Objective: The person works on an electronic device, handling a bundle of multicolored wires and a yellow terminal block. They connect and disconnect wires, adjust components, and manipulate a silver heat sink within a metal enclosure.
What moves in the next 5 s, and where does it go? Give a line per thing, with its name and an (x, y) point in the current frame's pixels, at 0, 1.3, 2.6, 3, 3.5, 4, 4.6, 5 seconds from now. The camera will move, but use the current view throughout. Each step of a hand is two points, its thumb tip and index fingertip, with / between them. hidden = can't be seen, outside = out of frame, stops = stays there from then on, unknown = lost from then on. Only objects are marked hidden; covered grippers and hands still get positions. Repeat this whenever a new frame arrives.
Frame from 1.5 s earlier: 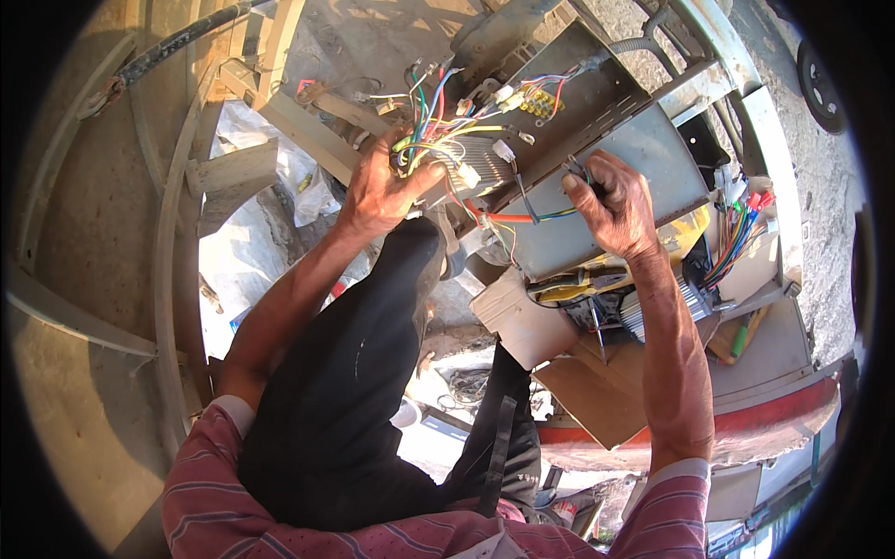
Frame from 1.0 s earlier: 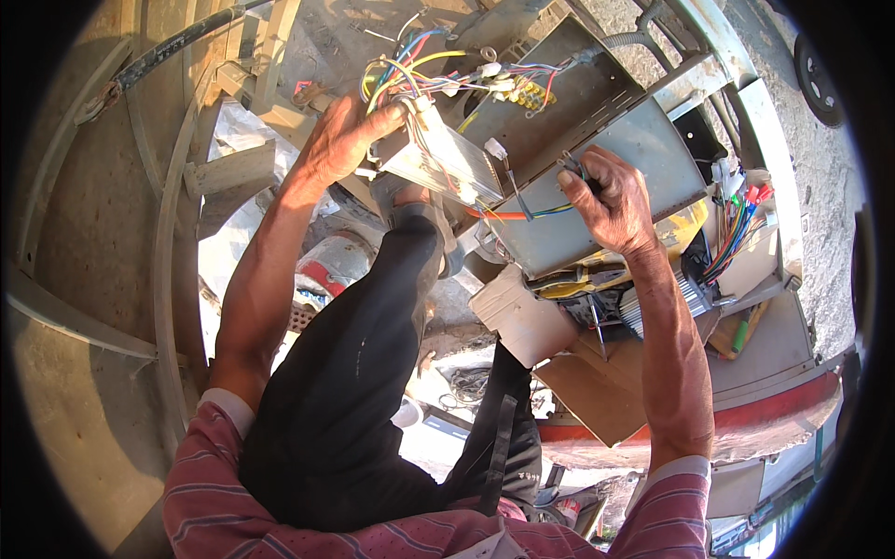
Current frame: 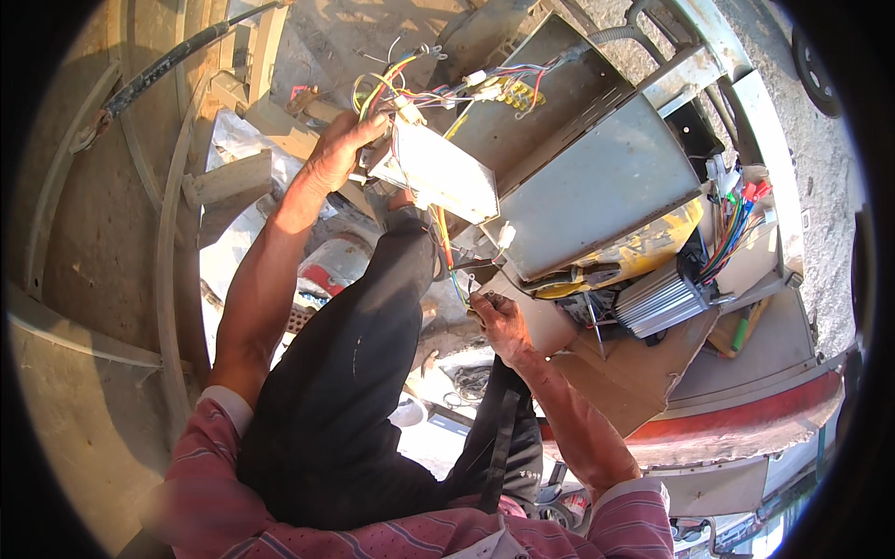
worn silver controller box with wires: (438, 170) (406, 180) (424, 199) (429, 207) stops
yellow terminal block: (517, 94) (517, 94) (517, 94) (513, 96) (507, 97) (524, 119) (536, 128) (536, 127)
orange-sleeved cable with colored leads: (445, 243) (482, 233) (474, 226) stops
left hand: (380, 117)/(396, 119) (383, 106)/(397, 114) (455, 117)/(441, 83) (463, 110)/(449, 87) (461, 100)/(452, 90) (452, 87)/(447, 83) (487, 100)/(475, 75) (495, 90)/(491, 80)
right hand: (471, 295)/(475, 316) (538, 298)/(528, 316) (578, 204)/(568, 200) (529, 91)/(541, 94) (509, 88)/(519, 91) (508, 95)/(518, 98) (530, 113)/(529, 114) (535, 116)/(532, 116)

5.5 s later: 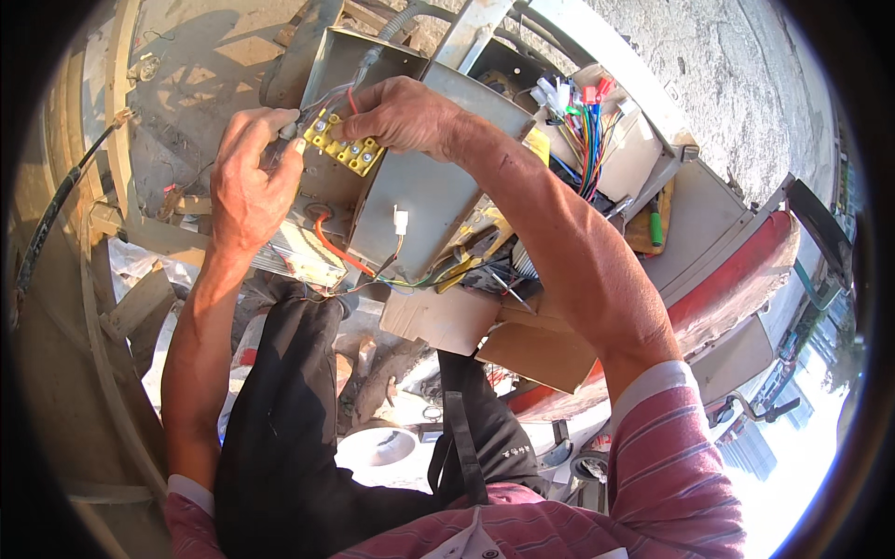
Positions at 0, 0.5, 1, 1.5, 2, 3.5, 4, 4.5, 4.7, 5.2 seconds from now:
shiny ribbed controller with black ends and multicolored wires: (527, 259) (527, 259) (527, 259) (554, 245) (527, 278) (417, 315) (388, 305) (380, 304) stops
yellow terminal block: (344, 143) (345, 148) (355, 148) (355, 148) (362, 144) (364, 121) (366, 123) (364, 122) (368, 122) (371, 120)
left hand: (292, 145)/(291, 115) (313, 141)/(320, 127) (323, 144)/(332, 132) (325, 145)/(332, 132) (339, 141)/(340, 132) (340, 126)/(347, 118) (341, 125)/(350, 113) (339, 126)/(347, 115) (345, 127)/(352, 116) (348, 127)/(350, 121)
right hand: (333, 137)/(332, 130) (344, 131)/(354, 131) (602, 141)/(609, 141) (607, 162)/(605, 177) (591, 254)/(575, 259) (353, 225)/(358, 209) (366, 229)/(367, 203) (368, 216)/(369, 196) (366, 217)/(366, 199) (370, 217)/(372, 205)

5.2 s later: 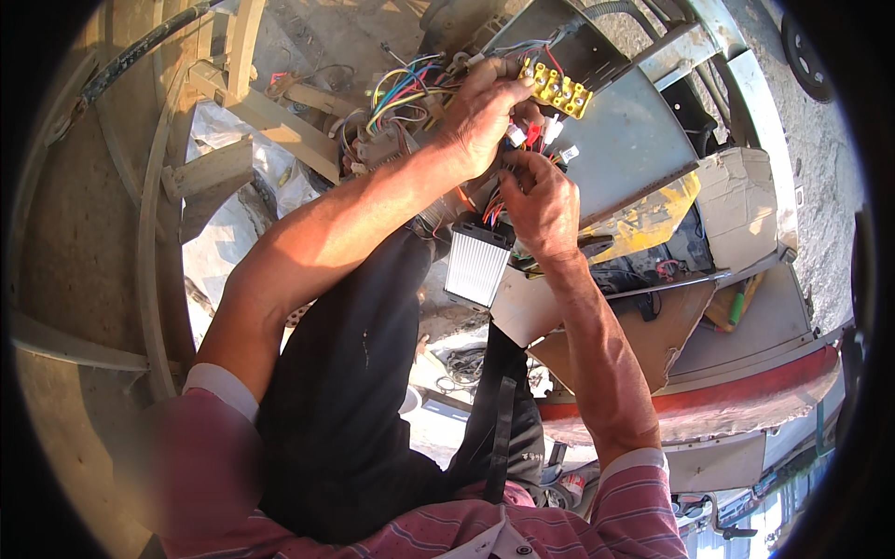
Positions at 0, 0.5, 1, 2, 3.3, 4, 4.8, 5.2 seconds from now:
shiny ribbed controller with black ends and multicolored wires: (478, 263) (470, 254) (472, 249) (478, 234) (461, 189) stops
yellow terminal block: (555, 88) (558, 76) (556, 68) (559, 78) stops
left hand: (528, 83)/(527, 78) (529, 60)/(523, 65) (526, 51)/(525, 56) outside/(483, 31) (374, 26)/(380, 28) (430, 83)/(421, 71) (379, 58)/(437, 85) (423, 80)/(429, 71)
right hand: (507, 178)/(512, 167) (506, 178)/(527, 183) (589, 80)/(577, 101) (585, 82)/(579, 102) (589, 85)/(589, 108) (593, 87)/(594, 111) (592, 88)/(587, 106) (591, 87)/(593, 111)

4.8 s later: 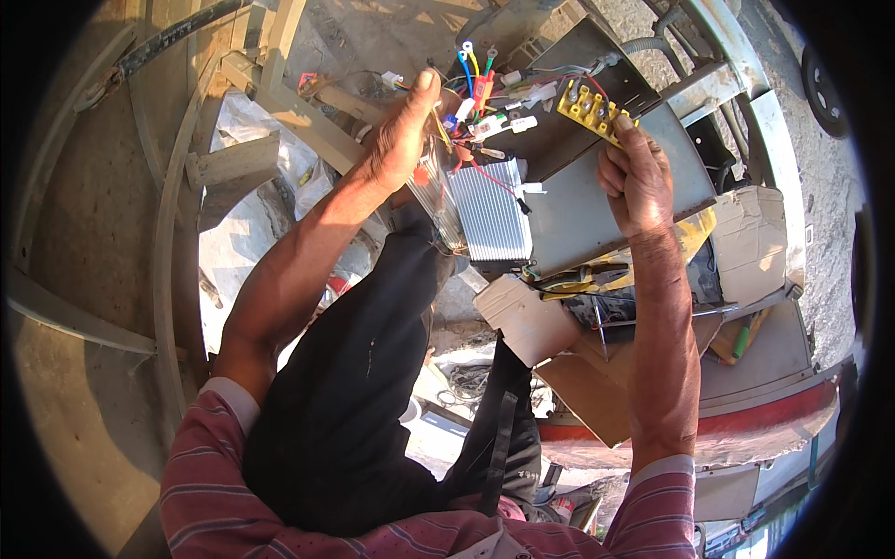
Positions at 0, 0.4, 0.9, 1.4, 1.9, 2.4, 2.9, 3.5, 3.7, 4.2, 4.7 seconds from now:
shiny ribbed controller with black ends and multicolored wires: (491, 211) (488, 213) (490, 214) (494, 221) (494, 223) (493, 224) (498, 246) (497, 255) (498, 266) (503, 278) (501, 257)
left hand: (423, 71)/(473, 103) (460, 97)/(466, 88) (486, 111)/(480, 101) (490, 122)/(472, 104) (487, 111)/(460, 74) (504, 121)/(498, 109) (496, 159)/(484, 142) (512, 153)/(502, 139) (528, 202)/(514, 190) (518, 244)/(512, 225) (546, 203)/(538, 171)
right hand: (622, 119)/(615, 137) (620, 118)/(621, 142) (619, 120)/(619, 141) (622, 120)/(620, 143) (621, 120)/(621, 145) (623, 121)/(621, 143) (621, 122)/(619, 143) (619, 122)/(618, 144) (619, 122)/(618, 144) (607, 122)/(603, 139) (612, 121)/(595, 126)

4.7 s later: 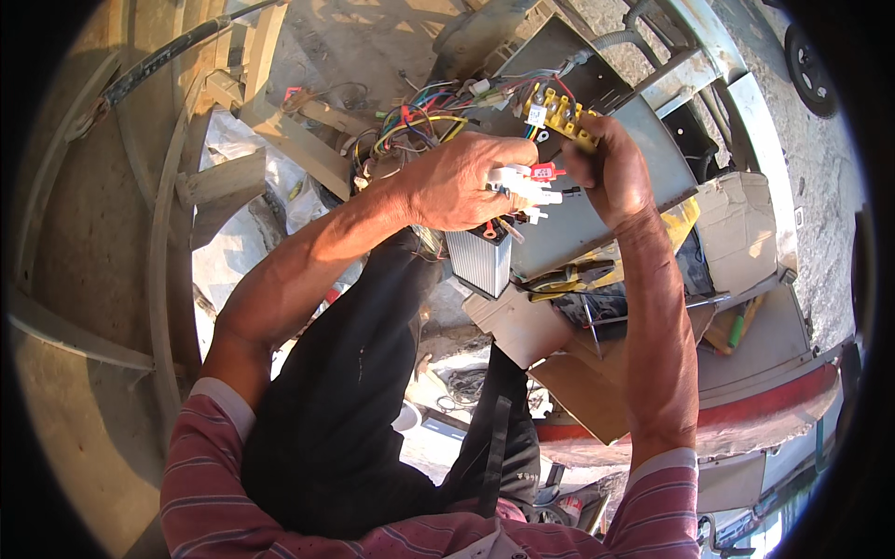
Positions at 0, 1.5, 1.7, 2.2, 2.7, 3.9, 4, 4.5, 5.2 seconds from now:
shiny ribbed controller with black ends and multicolored wires: (480, 261) (480, 257) (478, 255) (478, 256) (477, 242) stops
yellow terminal block: (562, 116) (562, 117) (560, 120) (551, 126) (551, 126) (549, 130) (549, 129) (551, 130) (539, 121)
left hand: (522, 205)/(512, 173) (496, 178)/(494, 167) (509, 165)/(506, 154) (495, 153)/(493, 162) (514, 125)/(511, 138) (511, 123)/(512, 127) (510, 122)/(511, 127) (517, 128)/(518, 134) (526, 130)/(515, 142)
right hand: (587, 119)/(570, 125) (546, 139)/(550, 111) (546, 139)/(550, 110) (536, 142)/(543, 118) (535, 147)/(539, 109) (624, 161)/(592, 146) (628, 169)/(605, 148) (589, 128)/(576, 123) (548, 116)/(553, 103)

